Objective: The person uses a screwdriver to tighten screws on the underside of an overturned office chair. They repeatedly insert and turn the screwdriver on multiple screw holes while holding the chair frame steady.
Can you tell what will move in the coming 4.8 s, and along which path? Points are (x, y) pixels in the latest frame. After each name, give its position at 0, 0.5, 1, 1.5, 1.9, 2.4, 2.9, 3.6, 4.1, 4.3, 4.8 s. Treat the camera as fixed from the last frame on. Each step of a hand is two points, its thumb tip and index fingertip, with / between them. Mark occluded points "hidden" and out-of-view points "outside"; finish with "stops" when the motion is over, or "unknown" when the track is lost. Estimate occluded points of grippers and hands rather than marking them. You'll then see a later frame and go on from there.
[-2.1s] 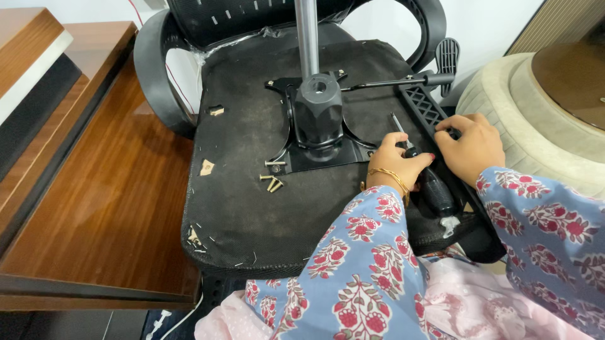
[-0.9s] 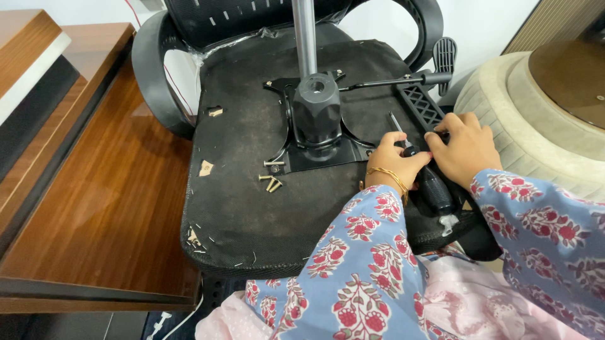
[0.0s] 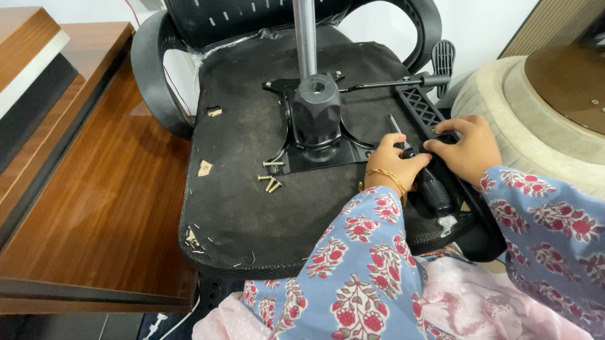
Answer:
black-handled screwdriver: (422, 172) (420, 171) (432, 145) (527, 91) (525, 66) (523, 61) (523, 59) (517, 57) (507, 59) (498, 60) (489, 61)
left hand: (431, 158)/(404, 137) (424, 156)/(396, 135) (423, 124)/(404, 113) (438, 144)/(429, 122) (444, 147)/(429, 124) stops
right hand: (429, 146)/(440, 133) (426, 156)/(423, 129) (434, 170)/(434, 121) (513, 89)/(507, 86) (510, 63)/(513, 68) (510, 57)/(514, 60) (510, 56)/(515, 63) (500, 61)/(508, 63) (487, 80)/(488, 72) (483, 80)/(477, 71) (471, 76)/(502, 39)

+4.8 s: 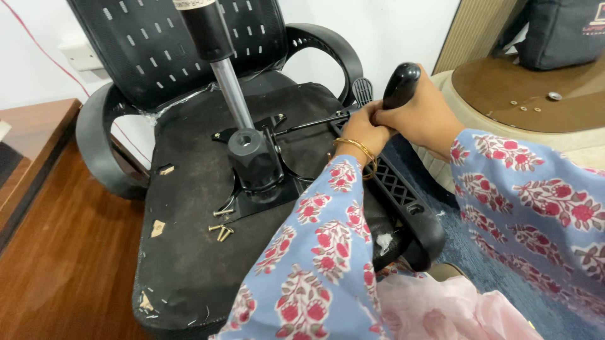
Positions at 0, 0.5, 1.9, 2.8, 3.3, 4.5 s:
black-handled screwdriver: (392, 100) (388, 93) (383, 96) (388, 95) (388, 95) (357, 183)
left hand: (405, 123)/(393, 100) (395, 122)/(382, 99) (393, 126)/(374, 111) (395, 125)/(378, 111) (396, 124)/(380, 111) (352, 157)/(355, 161)
right hand: (377, 116)/(396, 82) (381, 115)/(385, 96) (377, 97)/(382, 84) (374, 98)/(383, 91) (384, 103)/(387, 89) (347, 215)/(351, 178)

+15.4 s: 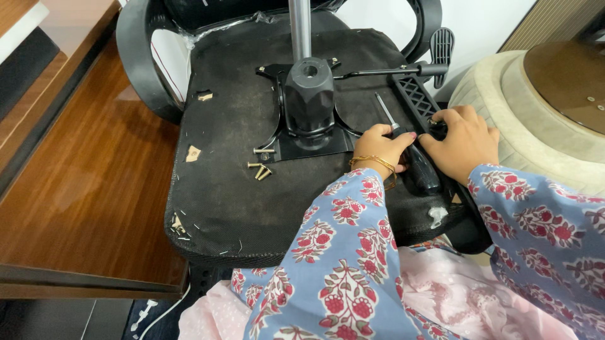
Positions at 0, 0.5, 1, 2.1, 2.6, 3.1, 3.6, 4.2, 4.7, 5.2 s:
black-handled screwdriver: (412, 154) (413, 154) (417, 153) (459, 106) (499, 47) (504, 50) (506, 52) (504, 60) (499, 52) (474, 46)
left hand: (414, 135)/(397, 130) (416, 136)/(402, 130) (420, 134)/(405, 125) (429, 97)/(433, 100) (470, 83)/(466, 67) (472, 83)/(473, 69) (473, 85)/(471, 70) (481, 88)/(476, 66) (479, 84)/(475, 59) (469, 86)/(449, 72)
right hand: (423, 139)/(437, 120) (424, 136)/(442, 109) (424, 134)/(446, 104) (462, 119)/(471, 95) (496, 63)/(504, 54) (502, 61)/(512, 53) (502, 63)/(510, 51) (482, 71)/(495, 57) (478, 72)/(492, 49) (464, 60)/(478, 58)

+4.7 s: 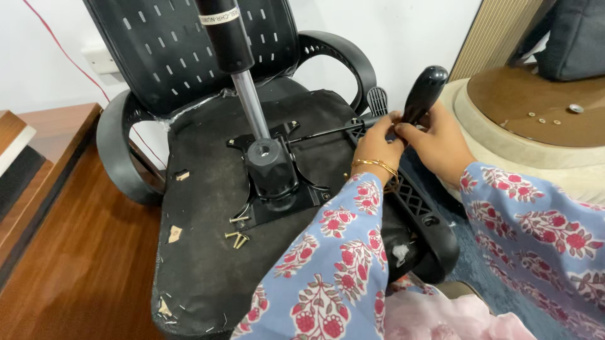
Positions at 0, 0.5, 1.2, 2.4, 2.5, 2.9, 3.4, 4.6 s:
black-handled screwdriver: (413, 110) (392, 109) (419, 105) (424, 107) (426, 105) (417, 105) (414, 105) (395, 105)
left hand: (406, 137)/(399, 116) (398, 139)/(381, 129) (412, 142)/(396, 129) (416, 141)/(414, 118) (411, 137)/(412, 119) (414, 142)/(396, 130) (412, 139)/(398, 129) (396, 141)/(387, 127)
right hand: (400, 130)/(407, 109) (384, 123)/(398, 118) (400, 110)/(407, 117) (416, 105)/(437, 92) (425, 100)/(438, 85) (408, 103)/(428, 90) (405, 85)/(409, 92) (393, 94)/(397, 86)

